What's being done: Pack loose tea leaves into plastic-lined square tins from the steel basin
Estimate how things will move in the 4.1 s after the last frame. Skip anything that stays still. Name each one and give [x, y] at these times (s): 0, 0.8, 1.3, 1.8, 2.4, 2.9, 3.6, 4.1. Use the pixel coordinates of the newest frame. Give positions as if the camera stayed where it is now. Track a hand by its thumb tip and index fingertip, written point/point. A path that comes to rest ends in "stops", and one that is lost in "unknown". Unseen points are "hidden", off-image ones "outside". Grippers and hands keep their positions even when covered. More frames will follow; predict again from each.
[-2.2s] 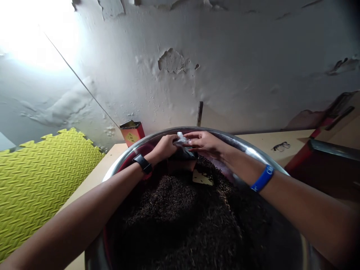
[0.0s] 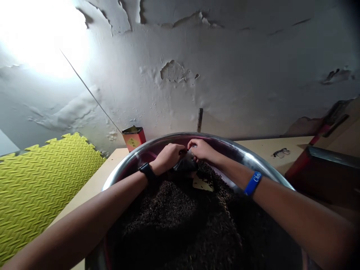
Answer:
black square tin lid with gold underside: [203, 184] [203, 184] [203, 184] [205, 177] [205, 169] [198, 154] [193, 149] [187, 143]
left hand: [183, 153]/[187, 155] [187, 155]/[181, 155] [180, 149]/[184, 146] [179, 152]/[183, 154] [178, 153]/[183, 152] [180, 153]/[183, 152] [179, 151]/[181, 150] [175, 151]/[174, 148]

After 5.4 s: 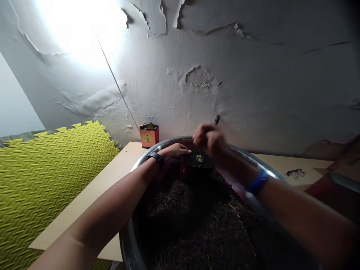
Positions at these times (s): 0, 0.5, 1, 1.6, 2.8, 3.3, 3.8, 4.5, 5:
red square tea tin: [196, 172] [196, 167] [207, 157] hidden outside hidden hidden hidden hidden
black square tin lid with gold underside: [199, 159] [196, 158] [204, 146] outside outside hidden hidden hidden hidden
left hand: [192, 154]/[190, 155] [192, 152]/[191, 154] [200, 137]/[197, 138] outside [353, 197]/[341, 191] [168, 132]/[170, 133] [115, 168]/[119, 160] [136, 141]/[139, 132] [148, 137]/[150, 128]
right hand: [199, 139]/[202, 142] [198, 172]/[191, 153] [210, 163]/[207, 140] outside unknown

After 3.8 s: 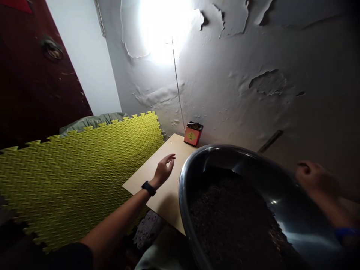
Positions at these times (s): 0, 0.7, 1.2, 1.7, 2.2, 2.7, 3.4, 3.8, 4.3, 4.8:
red square tea tin: [193, 135] [192, 135] [194, 134] [194, 135] [194, 134] [194, 134] [194, 134] [194, 134] [206, 122] [260, 148]
black square tin lid: [194, 125] [194, 125] [194, 125] [194, 125] [194, 125] [194, 125] [194, 125] [195, 125] [212, 110] [274, 123]
left hand: [174, 160]/[176, 155] [184, 138]/[188, 130] [193, 135]/[197, 127] [197, 133]/[196, 129] [196, 134]/[196, 129] [197, 133]/[196, 129] [197, 133]/[196, 129] [197, 131]/[196, 131] [216, 120]/[216, 120] [286, 138]/[285, 140]
right hand: [304, 167]/[291, 159] [195, 133]/[195, 126] [195, 137]/[197, 128] [196, 134]/[197, 130] [194, 135]/[197, 128] [194, 135]/[197, 129] [196, 135]/[197, 130] [198, 132]/[196, 131] [220, 119]/[217, 118] [296, 137]/[293, 139]

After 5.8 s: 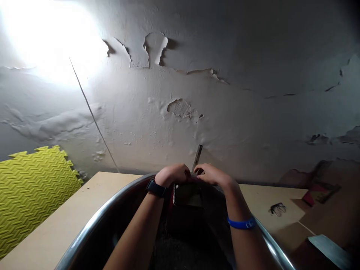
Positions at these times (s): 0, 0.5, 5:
left hand: [187, 182]/[189, 180] [190, 205]/[188, 195] unknown
right hand: [198, 179]/[193, 175] [192, 182]/[186, 178] unknown

